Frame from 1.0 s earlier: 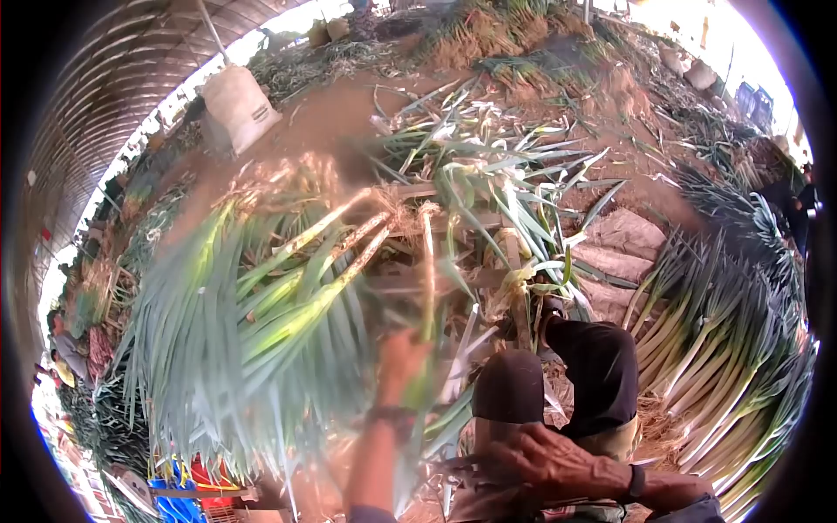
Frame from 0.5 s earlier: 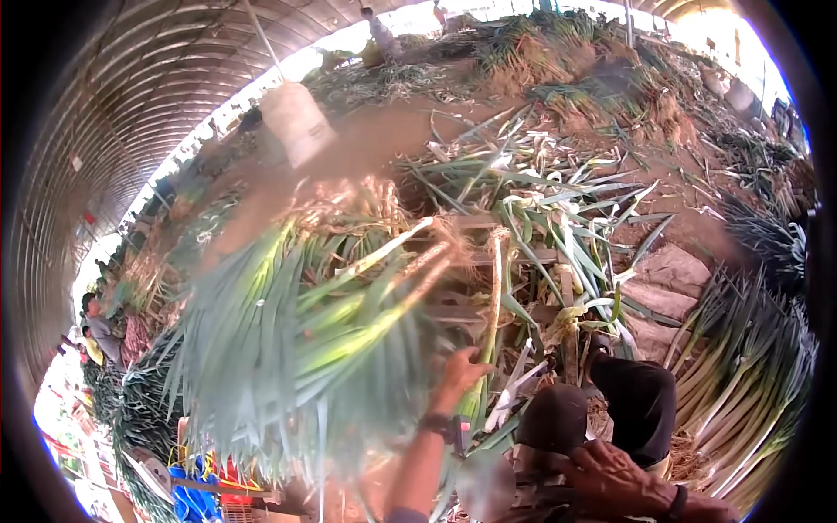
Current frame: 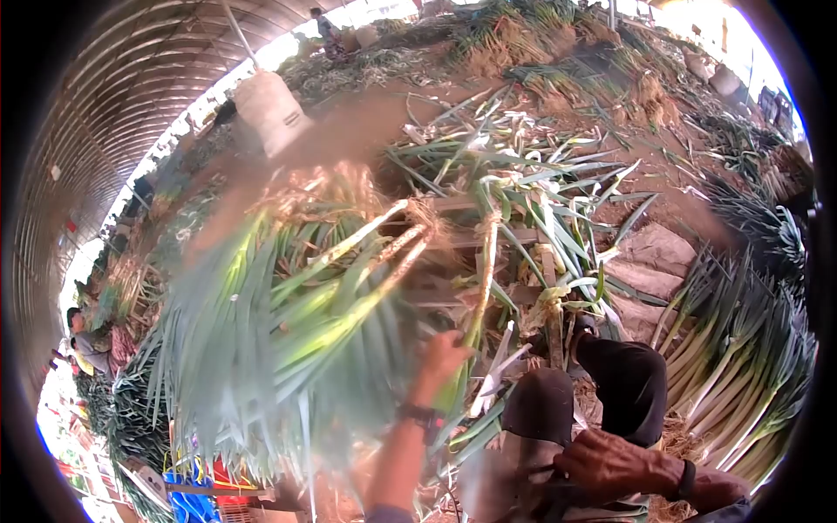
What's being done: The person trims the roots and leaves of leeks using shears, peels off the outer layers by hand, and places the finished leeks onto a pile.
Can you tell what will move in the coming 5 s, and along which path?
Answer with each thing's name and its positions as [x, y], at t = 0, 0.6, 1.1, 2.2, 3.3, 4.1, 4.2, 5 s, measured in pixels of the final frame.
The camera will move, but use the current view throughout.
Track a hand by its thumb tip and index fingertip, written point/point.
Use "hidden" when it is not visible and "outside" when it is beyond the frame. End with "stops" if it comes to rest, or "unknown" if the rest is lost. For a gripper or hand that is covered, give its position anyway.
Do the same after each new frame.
dark metal shears: [539, 465] [550, 393] [533, 350] [510, 291] [504, 360] [503, 392] [502, 389] [470, 314]
long leek with green leaves: [472, 333] [484, 338] [484, 337] [485, 328] [493, 359] stops
long leek with green leaves: [348, 323] [348, 323] [348, 323] [348, 323] [373, 311] [448, 355] stops
left hand: [473, 351]/[468, 342] [491, 355]/[472, 340] [487, 359]/[475, 345] [487, 360]/[474, 347] [375, 316]/[372, 309] [442, 357]/[433, 346] [442, 358]/[432, 347] [451, 368]/[440, 351]
right hand: [571, 486]/[561, 459] [559, 425]/[550, 391] [539, 386]/[557, 364] [513, 318]/[526, 308] [521, 396]/[528, 362] [523, 424]/[534, 396] [519, 420]/[531, 394] [487, 343]/[485, 316]

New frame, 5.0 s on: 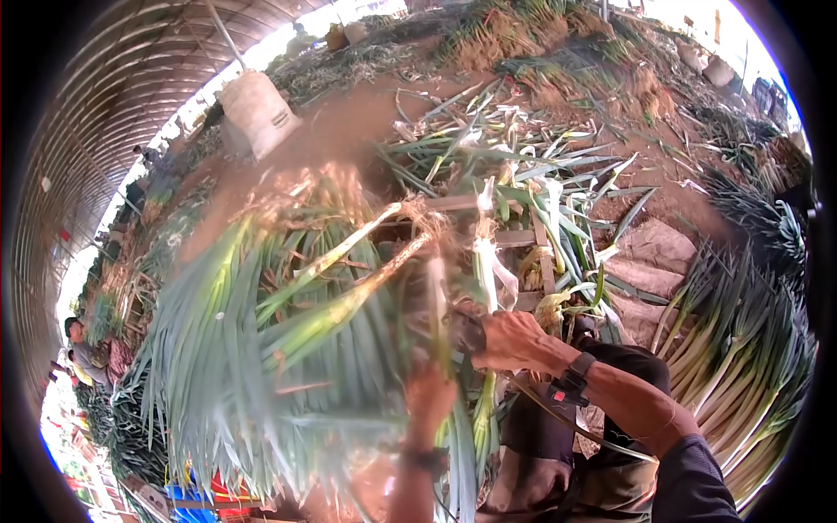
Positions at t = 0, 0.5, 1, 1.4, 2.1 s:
dark metal shears: [467, 329] [458, 301] [517, 383] [513, 414] [480, 331]
right hand: [485, 360]/[483, 330] [470, 320]/[465, 287] [528, 415]/[535, 390] [531, 449]/[534, 422] [492, 367]/[498, 346]

